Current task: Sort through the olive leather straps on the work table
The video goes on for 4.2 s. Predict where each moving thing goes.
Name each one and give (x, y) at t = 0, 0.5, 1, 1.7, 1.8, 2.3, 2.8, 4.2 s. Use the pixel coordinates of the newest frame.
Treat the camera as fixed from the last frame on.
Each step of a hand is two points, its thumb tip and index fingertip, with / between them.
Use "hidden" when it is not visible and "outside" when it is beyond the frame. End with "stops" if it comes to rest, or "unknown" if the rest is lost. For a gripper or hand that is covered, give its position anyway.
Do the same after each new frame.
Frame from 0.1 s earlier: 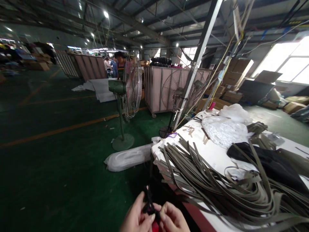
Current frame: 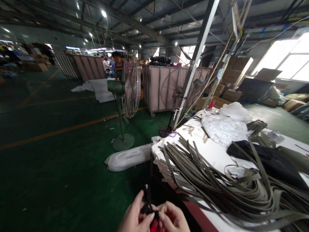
black fabric strip: (149, 205) (156, 213) (162, 214) (157, 211) (158, 209) (155, 217) (153, 222) (164, 219)
left hand: (152, 211)/(144, 190) (153, 230)/(149, 196) (147, 217)/(148, 200) (155, 222)/(147, 190) (156, 221)/(148, 189) outside/(152, 196) outside/(153, 200) (157, 214)/(159, 223)
right hand: (161, 212)/(163, 220) (169, 202)/(169, 212) (193, 187)/(192, 190) (181, 189)/(179, 192) (178, 191)/(181, 181) (162, 222)/(160, 220) (183, 190)/(181, 184) (184, 198)/(187, 217)

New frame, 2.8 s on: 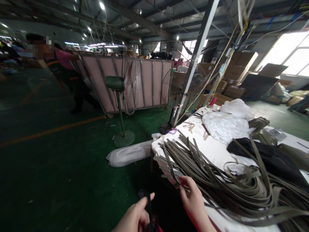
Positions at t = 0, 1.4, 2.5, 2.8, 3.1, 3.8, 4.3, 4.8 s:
black fabric strip: (151, 216) (161, 214) (148, 212) (153, 212) (155, 207) (155, 218) (154, 218) (157, 213)
left hand: outside/(151, 195) (155, 209)/(157, 217) (138, 223)/(147, 195) (143, 222)/(149, 193) (146, 208)/(151, 196) (149, 214)/(157, 212) (148, 208)/(156, 209) (148, 211)/(155, 209)
right hand: (181, 186)/(179, 180) (182, 194)/(184, 212) (168, 212)/(166, 209) (157, 214)/(157, 223) (164, 211)/(163, 220) (159, 219)/(160, 224) (161, 220)/(159, 222) (163, 212)/(159, 214)

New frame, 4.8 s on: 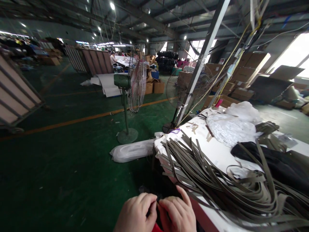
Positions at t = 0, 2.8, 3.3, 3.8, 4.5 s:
black fabric strip: (158, 205) (147, 203) (149, 191) (138, 195) (139, 194)
left hand: (150, 202)/(156, 201) (141, 190)/(145, 189) (124, 177)/(119, 193) (134, 207)/(127, 227) (138, 205)/(143, 197)

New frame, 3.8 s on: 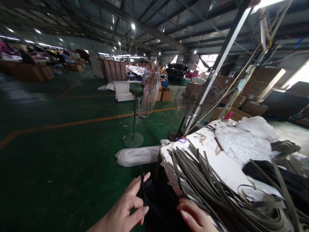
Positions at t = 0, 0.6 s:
left hand: (146, 207)/(139, 226) (149, 207)/(154, 199)

